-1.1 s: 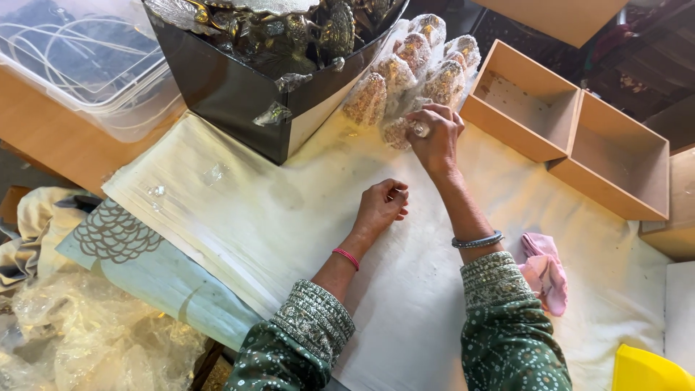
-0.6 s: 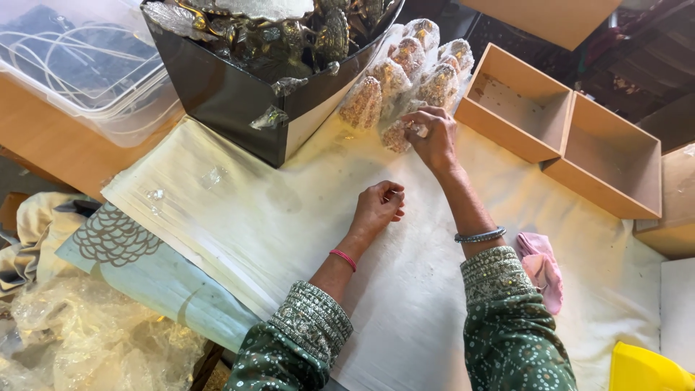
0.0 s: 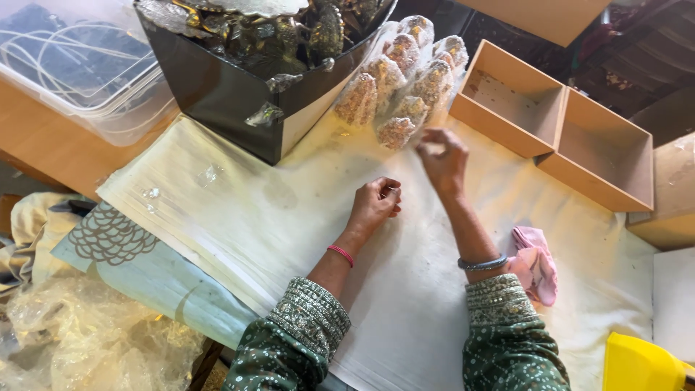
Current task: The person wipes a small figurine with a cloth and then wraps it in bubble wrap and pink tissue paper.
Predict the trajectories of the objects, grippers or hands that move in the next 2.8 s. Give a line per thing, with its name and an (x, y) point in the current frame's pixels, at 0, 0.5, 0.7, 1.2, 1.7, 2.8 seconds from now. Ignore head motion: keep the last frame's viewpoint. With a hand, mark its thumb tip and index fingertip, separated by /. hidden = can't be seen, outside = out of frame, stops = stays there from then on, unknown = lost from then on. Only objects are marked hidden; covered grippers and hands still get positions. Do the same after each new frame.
right hand: (416, 141)/(422, 128) (389, 143)/(405, 144) (391, 138)/(406, 139) (390, 139)/(407, 140) (392, 134)/(411, 130) (397, 129)/(411, 114)

